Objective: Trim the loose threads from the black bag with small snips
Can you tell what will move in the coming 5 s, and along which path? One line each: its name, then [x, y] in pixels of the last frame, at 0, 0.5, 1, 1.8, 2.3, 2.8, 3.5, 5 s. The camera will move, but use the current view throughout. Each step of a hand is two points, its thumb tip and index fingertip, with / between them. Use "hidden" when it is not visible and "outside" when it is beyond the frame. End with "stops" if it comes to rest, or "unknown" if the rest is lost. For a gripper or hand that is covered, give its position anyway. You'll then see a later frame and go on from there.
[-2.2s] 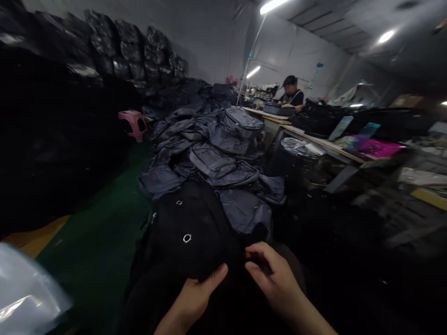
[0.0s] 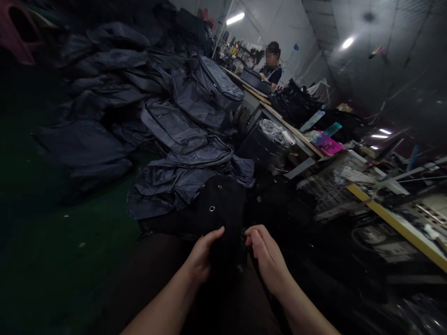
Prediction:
black bag with metal eyelets: [218, 214] [220, 216] [219, 219] [218, 217] [219, 216] [221, 215] [220, 219] [228, 244]
small red-handled snips: [249, 244] [247, 238] [248, 233] [250, 233] [248, 235] [250, 237] [245, 245] [260, 313]
left hand: [226, 229]/[238, 235] [228, 231]/[237, 233] [227, 229]/[225, 225] [224, 230]/[227, 232] [220, 225]/[226, 223] [227, 232]/[229, 227] [224, 231]/[228, 234] [243, 283]/[237, 276]
right hand: [253, 233]/[247, 241] [249, 226]/[246, 235] [235, 232]/[240, 230] [235, 233]/[241, 232] [235, 234]/[241, 236] [238, 235]/[242, 238] [229, 247]/[236, 250] [243, 321]/[253, 320]

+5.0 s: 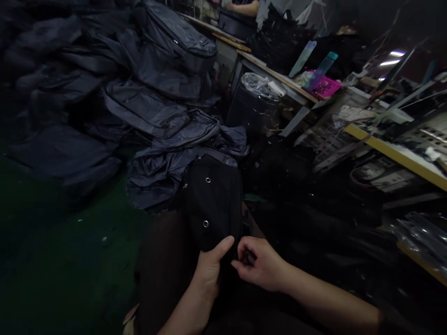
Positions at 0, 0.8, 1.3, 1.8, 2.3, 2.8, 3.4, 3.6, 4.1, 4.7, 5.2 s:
black bag with metal eyelets: [214, 209] [208, 209] [207, 209] [207, 206] [204, 208] [203, 206] [200, 207] stops
small red-handled snips: [249, 257] [244, 233] [248, 231] [242, 236] [240, 237] [243, 235] [229, 266] [227, 267] [227, 269] [225, 267] [225, 260]
left hand: [231, 238]/[228, 234] [222, 236]/[231, 234] [221, 237]/[230, 238] [222, 233]/[224, 230] [219, 233]/[226, 235] [218, 234]/[226, 232] [216, 236]/[221, 239] [215, 236]/[219, 240] [215, 236]/[218, 239] [213, 235]/[219, 236] [214, 235]/[218, 235]
right hand: [235, 266]/[243, 263] [230, 236]/[238, 241] [232, 236]/[240, 241] [228, 239]/[236, 243] [226, 240]/[234, 245] [230, 236]/[234, 239] [219, 244]/[228, 257] [217, 247]/[227, 259] [216, 247]/[226, 259] [216, 246]/[224, 257] [216, 249]/[222, 257]

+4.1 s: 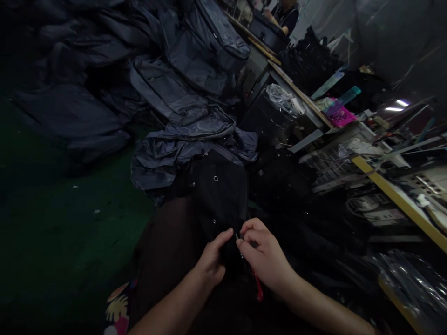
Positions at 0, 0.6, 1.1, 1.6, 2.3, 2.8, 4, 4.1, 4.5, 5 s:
small red-handled snips: [250, 264] [247, 262] [248, 256] [248, 256] [249, 256] [246, 254] [250, 256] [252, 260] [250, 256] [253, 263]

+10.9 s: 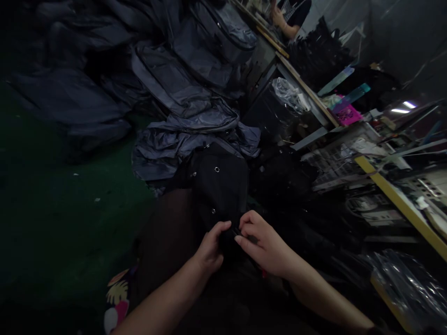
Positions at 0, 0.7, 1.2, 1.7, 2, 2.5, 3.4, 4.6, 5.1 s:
small red-handled snips: [250, 249] [250, 248] [256, 258] [254, 256] [251, 248] [254, 257] [252, 255] [252, 256] [253, 248]
right hand: [239, 240]/[247, 247] [239, 239]/[246, 246] [242, 241]/[252, 251] [240, 241]/[249, 250] [240, 243]/[247, 249] [241, 245]/[252, 253] [241, 250]/[249, 254] [241, 248]/[253, 254] [241, 248]/[250, 252]

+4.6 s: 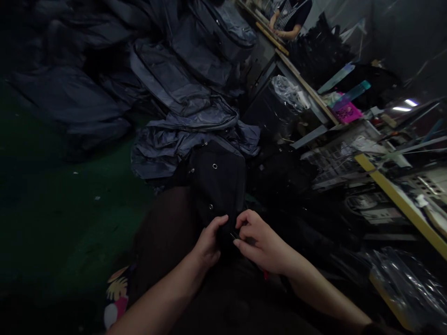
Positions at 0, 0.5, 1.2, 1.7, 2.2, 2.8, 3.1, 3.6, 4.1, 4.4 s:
small red-handled snips: [249, 251] [250, 244] [251, 225] [281, 198] [264, 221] [251, 247] [249, 243] [251, 241] stops
right hand: [238, 244]/[249, 250] [238, 244]/[246, 248] [238, 229]/[240, 225] [272, 197]/[270, 193] [264, 224]/[263, 226] [244, 239]/[249, 249] [243, 239]/[247, 247] [246, 241]/[250, 248] stops

